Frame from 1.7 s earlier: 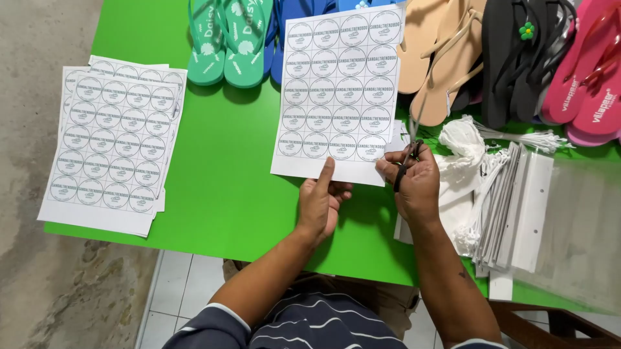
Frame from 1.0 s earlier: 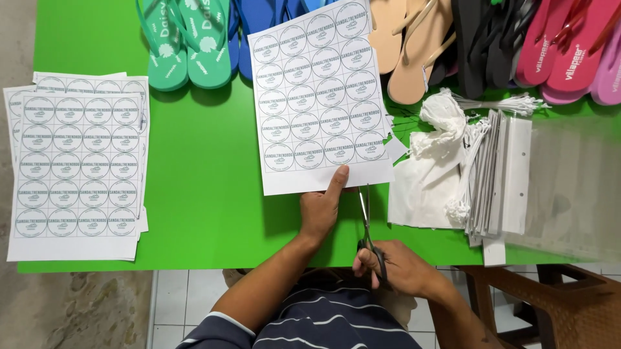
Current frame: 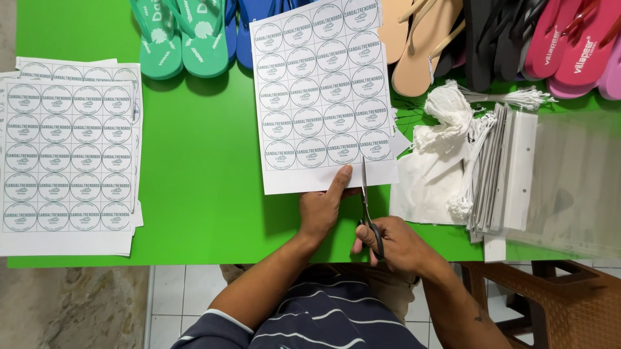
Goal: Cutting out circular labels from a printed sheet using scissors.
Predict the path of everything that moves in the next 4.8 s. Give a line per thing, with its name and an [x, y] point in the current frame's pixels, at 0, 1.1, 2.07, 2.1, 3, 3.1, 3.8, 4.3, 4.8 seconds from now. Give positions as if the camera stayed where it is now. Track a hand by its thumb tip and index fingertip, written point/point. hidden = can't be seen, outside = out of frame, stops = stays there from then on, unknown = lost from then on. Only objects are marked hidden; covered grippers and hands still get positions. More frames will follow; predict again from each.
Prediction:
black-handled scissors: [366, 205] [362, 206] [351, 218] [350, 218] [350, 217] [350, 216] [345, 216] [353, 213] [353, 211]
printed sheet of circular labels: [323, 97] [324, 102] [311, 130] [311, 131] [314, 142] [314, 145] [307, 150] [319, 162] [321, 165]
left hand: [362, 170]/[349, 174] [350, 186]/[336, 187] [341, 206]/[334, 209] [342, 204]/[335, 207] [344, 223]/[332, 216] [345, 224]/[333, 217] [341, 227]/[336, 215] [337, 238]/[349, 241] [339, 239]/[347, 232]
right hand: [356, 225]/[360, 251] [347, 230]/[359, 258] [336, 241]/[346, 269] [336, 242]/[346, 269] [337, 239]/[346, 271] [338, 239]/[347, 269] [332, 242]/[341, 269] [341, 236]/[344, 261] [341, 233]/[351, 272]

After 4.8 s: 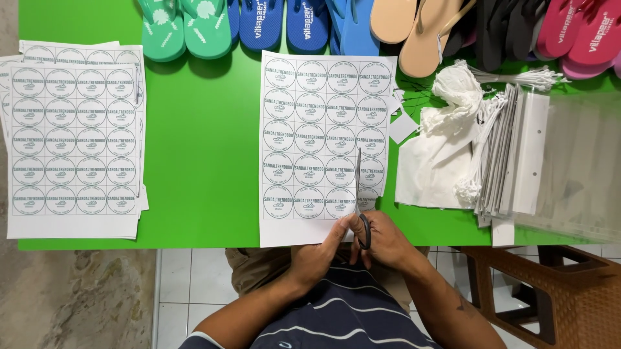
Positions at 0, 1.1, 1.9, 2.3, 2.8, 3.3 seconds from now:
black-handled scissors: [357, 194] [355, 187] [354, 180] [357, 173] [355, 172] [361, 163]
printed sheet of circular labels: [325, 148] [321, 153] [319, 153] [321, 155] [319, 156] [325, 165]
left hand: [344, 223]/[351, 216] [336, 238]/[344, 218] [337, 237]/[344, 219] [339, 234]/[344, 223] [341, 232]/[342, 225] [341, 250]/[346, 232]
right hand: [346, 215]/[356, 256] [342, 210]/[353, 241] [339, 202]/[355, 235] [343, 195]/[352, 229] [340, 195]/[357, 223] [347, 183]/[362, 216]

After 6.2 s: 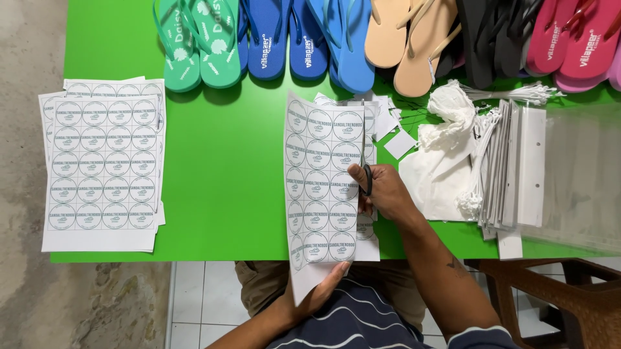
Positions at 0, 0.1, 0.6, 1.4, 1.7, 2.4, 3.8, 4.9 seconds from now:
black-handled scissors: [364, 150] [368, 146] [411, 150] [443, 201] [458, 201] [423, 177] [370, 215] [366, 212]
printed sheet of circular labels: [323, 192] [309, 192] [222, 155] stops
narrow strip of circular labels: [369, 189] [369, 189] [369, 189] [364, 199] [372, 208] [340, 227] [316, 193] [313, 193]
left hand: [340, 278]/[347, 262] [333, 274]/[341, 258] [228, 220]/[235, 226] [378, 249]/[356, 203] [350, 269]/[365, 234] [302, 244]/[292, 232] [344, 200]/[345, 194] [337, 199]/[346, 198]
right hand: [349, 165]/[363, 198] [354, 160]/[356, 193] [400, 157]/[381, 184] [426, 204]/[394, 213] [419, 203]/[408, 206] [378, 178]/[403, 176] [359, 241]/[360, 254] [356, 236]/[362, 256]

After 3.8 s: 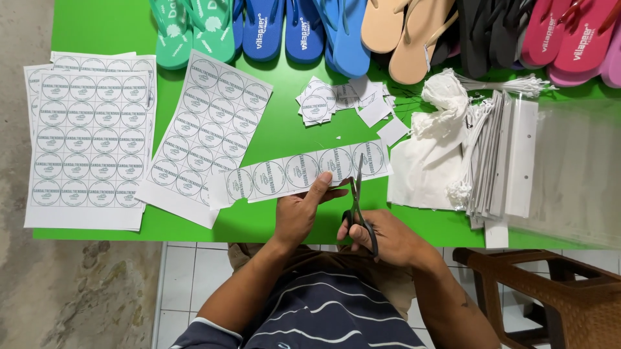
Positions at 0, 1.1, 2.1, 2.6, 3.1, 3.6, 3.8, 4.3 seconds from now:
black-handled scissors: [356, 199] [353, 197] [351, 193] [352, 195] [403, 180] [398, 174] [396, 181] [389, 182]
narrow strip of circular labels: [301, 172] [298, 173] [295, 171] [298, 177] [295, 187] [289, 174] [279, 169] [264, 169]
left hand: [331, 183]/[332, 178] [324, 182]/[334, 183] [324, 175]/[336, 176] [325, 183]/[336, 184] [351, 189]/[331, 189] [314, 183]/[311, 177] [304, 174]/[298, 169] [295, 180]/[305, 188]
right hand: [344, 224]/[345, 238] [342, 220]/[347, 240] [339, 219]/[350, 246] [339, 219]/[351, 245] [356, 192]/[369, 193] [393, 196]/[367, 199] [393, 208]/[357, 203] [383, 205]/[357, 206]

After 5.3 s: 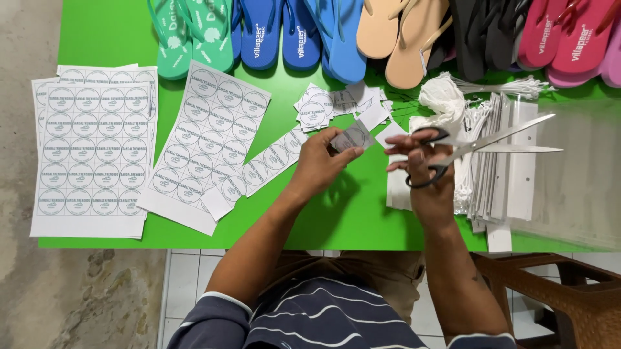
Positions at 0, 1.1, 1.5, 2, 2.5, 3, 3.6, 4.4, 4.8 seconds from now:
black-handled scissors: [468, 148] [422, 107] [416, 105] [421, 107] [420, 108] [414, 110] [417, 112] [345, 134] [345, 134]
small square label with round logo: [352, 139] [349, 139] [347, 130] [347, 124] [349, 116] [339, 110] [339, 109] [299, 88] [308, 91]
left hand: [361, 154]/[352, 148] [355, 134]/[349, 135] [346, 117]/[343, 128] [355, 124]/[351, 133] [356, 125]/[352, 129] [350, 118]/[346, 123] [353, 118]/[348, 123] [322, 99]/[320, 102] [329, 100]/[326, 105]
right hand: [413, 147]/[407, 141] [370, 115]/[392, 103] [366, 120]/[385, 105] [366, 117]/[388, 103] [365, 117]/[386, 102] [360, 123]/[379, 106] [362, 119]/[382, 105] [337, 158]/[342, 175] [335, 160]/[345, 175]

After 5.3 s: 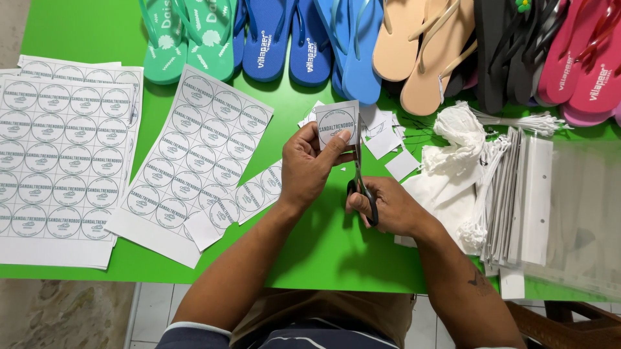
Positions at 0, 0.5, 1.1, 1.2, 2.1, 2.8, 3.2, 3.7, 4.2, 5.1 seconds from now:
black-handled scissors: [358, 165] [358, 163] [356, 160] [356, 161] [355, 160] [352, 162] [357, 161] [357, 161] [357, 160] [437, 137]
small square label with round logo: [338, 124] [338, 124] [335, 123] [335, 123] [333, 122] [330, 130] [338, 138] [338, 138] [337, 137] [359, 156]
left hand: [348, 130]/[343, 134] [349, 130]/[344, 133] [347, 128]/[342, 132] [347, 128]/[342, 130] [347, 127]/[341, 129] [342, 125]/[338, 129] [350, 134]/[345, 136] [349, 134]/[346, 137] [349, 134]/[346, 136] [365, 168]/[358, 166]
right hand: [345, 192]/[350, 209] [345, 191]/[350, 209] [343, 189]/[351, 209] [343, 189]/[351, 209] [340, 188]/[353, 211] [338, 192]/[351, 213] [342, 190]/[351, 209] [342, 187]/[350, 207] [341, 189]/[353, 208] [378, 153]/[404, 143]

